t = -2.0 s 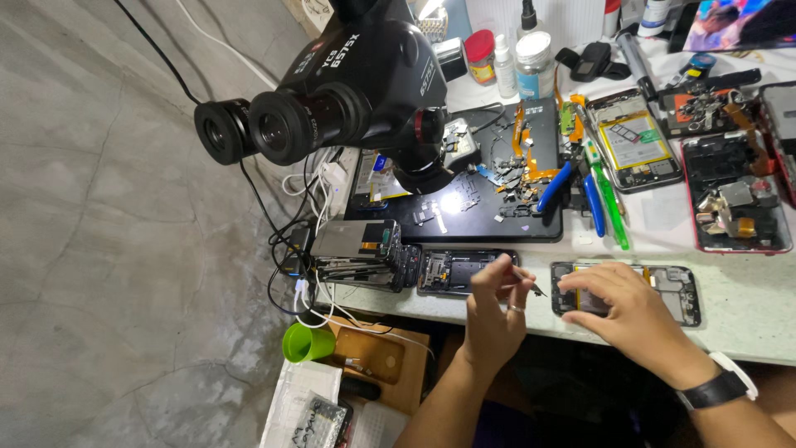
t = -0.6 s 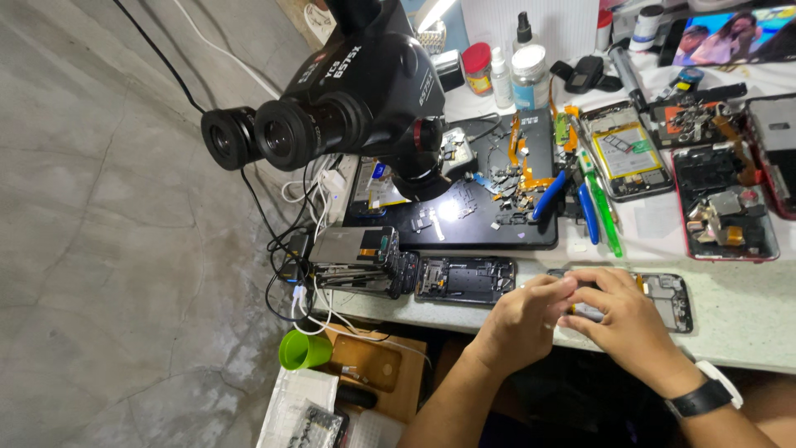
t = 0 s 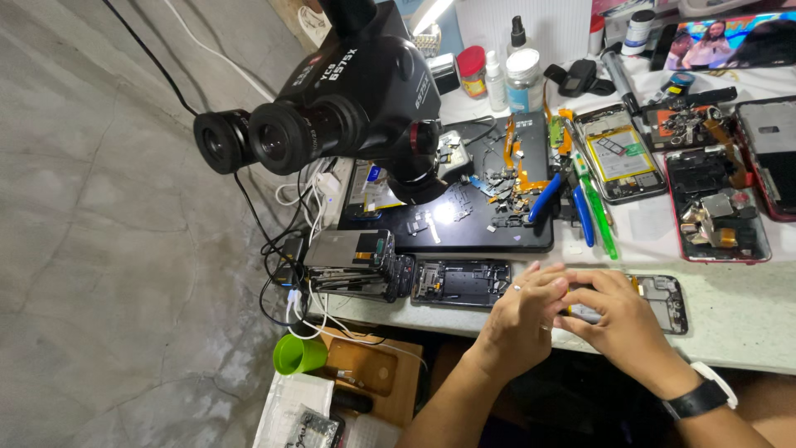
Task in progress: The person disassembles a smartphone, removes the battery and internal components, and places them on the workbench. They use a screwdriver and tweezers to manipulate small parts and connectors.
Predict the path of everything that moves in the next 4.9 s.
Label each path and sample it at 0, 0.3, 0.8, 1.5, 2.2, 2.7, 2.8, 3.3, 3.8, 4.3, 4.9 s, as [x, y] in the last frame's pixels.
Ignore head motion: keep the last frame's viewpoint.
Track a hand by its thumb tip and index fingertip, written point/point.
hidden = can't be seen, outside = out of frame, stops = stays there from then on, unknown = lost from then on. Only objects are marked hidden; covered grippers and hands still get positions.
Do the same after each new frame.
left hand: [559, 303]/[561, 283] [563, 298]/[563, 280] [561, 297]/[565, 284] [573, 296]/[570, 289] [569, 296]/[567, 287] [563, 292]/[563, 282] [561, 290]/[561, 280] [562, 287]/[559, 274] [556, 303]/[566, 276] [557, 292]/[556, 269] [554, 293]/[549, 268]
right hand: [560, 322]/[563, 302] [556, 310]/[566, 288] [561, 314]/[567, 289] [565, 310]/[561, 288] [558, 306]/[564, 283] [564, 304]/[562, 281] [565, 306]/[561, 275] [569, 304]/[562, 273] [567, 313]/[569, 280] [564, 320]/[564, 285] [563, 318]/[558, 289]

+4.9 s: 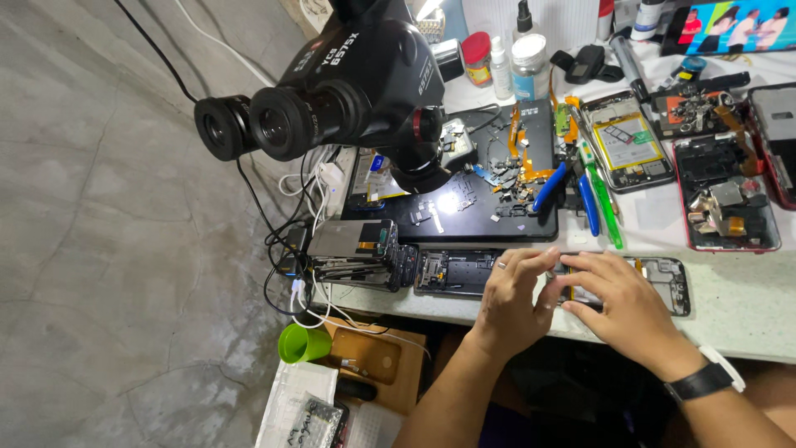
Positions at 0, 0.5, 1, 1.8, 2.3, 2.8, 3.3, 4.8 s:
small precision screwdriver with red cap: [550, 275] [552, 276] [537, 268] [532, 261] [537, 280] [541, 278] hidden hidden
left hand: [557, 281]/[553, 254] [566, 277]/[560, 248] [552, 265]/[533, 243] [546, 259]/[523, 235] [535, 275]/[527, 255] [537, 281]/[534, 257] [538, 292]/[554, 266] [543, 290]/[546, 272]
right hand: [566, 306]/[561, 277] [568, 304]/[566, 281] [571, 298]/[566, 280] [578, 291]/[576, 281] [569, 306]/[562, 279] [567, 305]/[562, 282] [568, 305]/[559, 290] [571, 306]/[563, 290]

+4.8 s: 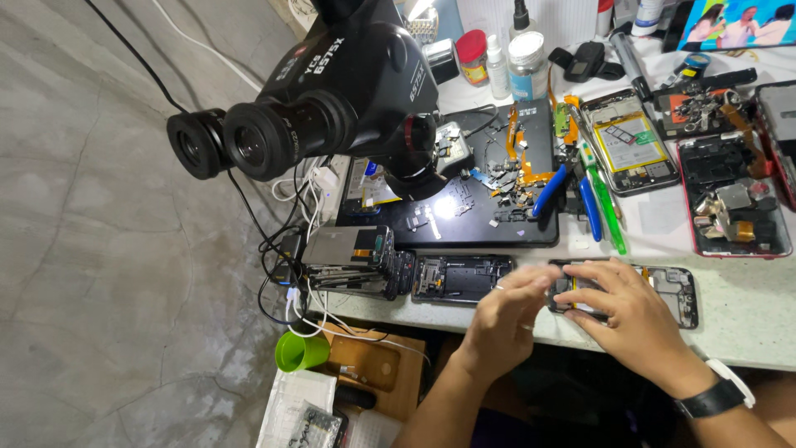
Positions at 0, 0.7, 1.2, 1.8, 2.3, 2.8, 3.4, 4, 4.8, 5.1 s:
small precision screwdriver with red cap: hidden hidden [552, 291] [544, 288] [544, 287] [542, 285] [542, 287] [522, 284] [515, 276] [529, 281]
left hand: [539, 302]/[541, 284] [554, 292]/[557, 273] [549, 296]/[556, 273] [549, 292]/[547, 268] [546, 297]/[548, 269] [546, 302]/[541, 270] [549, 300]/[538, 267] [536, 277]/[499, 252] [529, 273]/[490, 248] [543, 280]/[508, 251]
right hand: [569, 314]/[560, 298] [567, 313]/[556, 297] [567, 314]/[558, 299] [566, 314]/[557, 298] [567, 313]/[556, 299] [568, 311]/[557, 299] [566, 312]/[556, 297] [568, 313]/[559, 299] [573, 311]/[571, 301] [574, 315]/[578, 302]

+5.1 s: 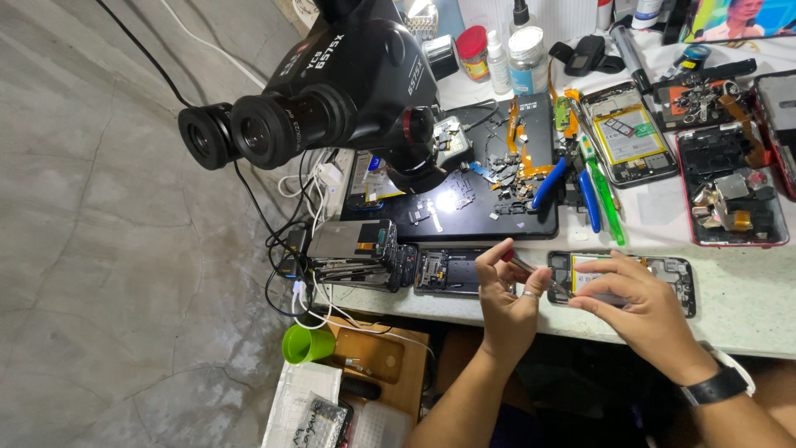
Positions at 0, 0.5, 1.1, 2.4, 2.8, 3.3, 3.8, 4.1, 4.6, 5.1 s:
small precision screwdriver with red cap: [532, 273] [533, 275] [557, 280] [570, 287] [569, 288] hidden hidden hidden hidden hidden
left hand: [546, 271]/[511, 243] [534, 268]/[515, 246] [559, 284]/[551, 259] [560, 292]/[570, 270] [563, 289]/[571, 265] [563, 295]/[577, 269] [560, 290]/[582, 267] [579, 284]/[588, 266] [580, 290]/[592, 272] [564, 294]/[586, 269]
right hand: [577, 306]/[581, 293] [616, 277]/[605, 244] [597, 292]/[579, 258] [600, 293]/[579, 257] [601, 293]/[579, 258] [602, 293]/[582, 260] [602, 294]/[584, 261] [575, 302]/[578, 280] [572, 296]/[582, 279] [572, 301]/[578, 286]

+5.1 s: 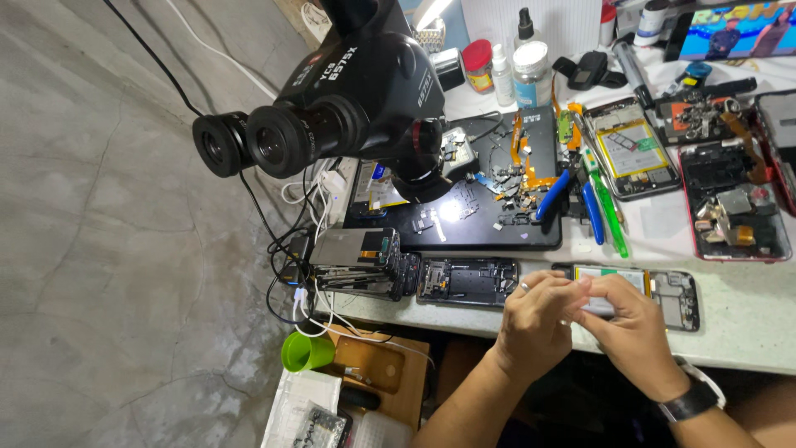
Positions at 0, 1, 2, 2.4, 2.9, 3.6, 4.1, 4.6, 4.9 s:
left hand: [564, 305]/[586, 281] [568, 305]/[585, 286] [562, 302]/[579, 280] [574, 310]/[578, 279] [575, 301]/[588, 281] [567, 296]/[581, 275] [580, 307]/[595, 288] [575, 296]/[573, 281] [560, 306]/[570, 284]

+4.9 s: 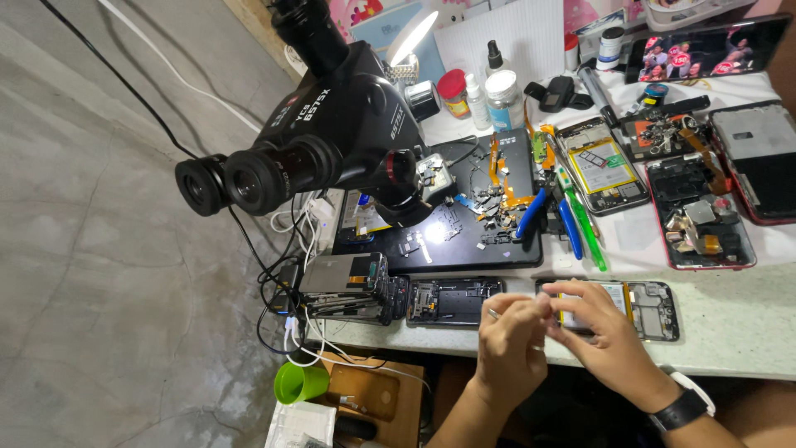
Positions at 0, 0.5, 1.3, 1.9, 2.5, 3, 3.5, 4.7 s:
small precision screwdriver with red cap: hidden hidden hidden hidden [550, 316] [541, 313] [529, 311] [504, 311]
left hand: [541, 322]/[548, 300] [553, 324]/[555, 304] [563, 316]/[552, 299] [548, 318]/[538, 302] [558, 323]/[545, 299] [551, 309]/[531, 290] [544, 305]/[512, 289] [501, 323]/[489, 332]
right hand: [549, 330]/[547, 307] [552, 327]/[558, 316] [590, 307]/[573, 281] [566, 336]/[561, 318] [573, 336]/[565, 320] [568, 335]/[563, 321] [567, 334]/[569, 323] [600, 332]/[616, 291]

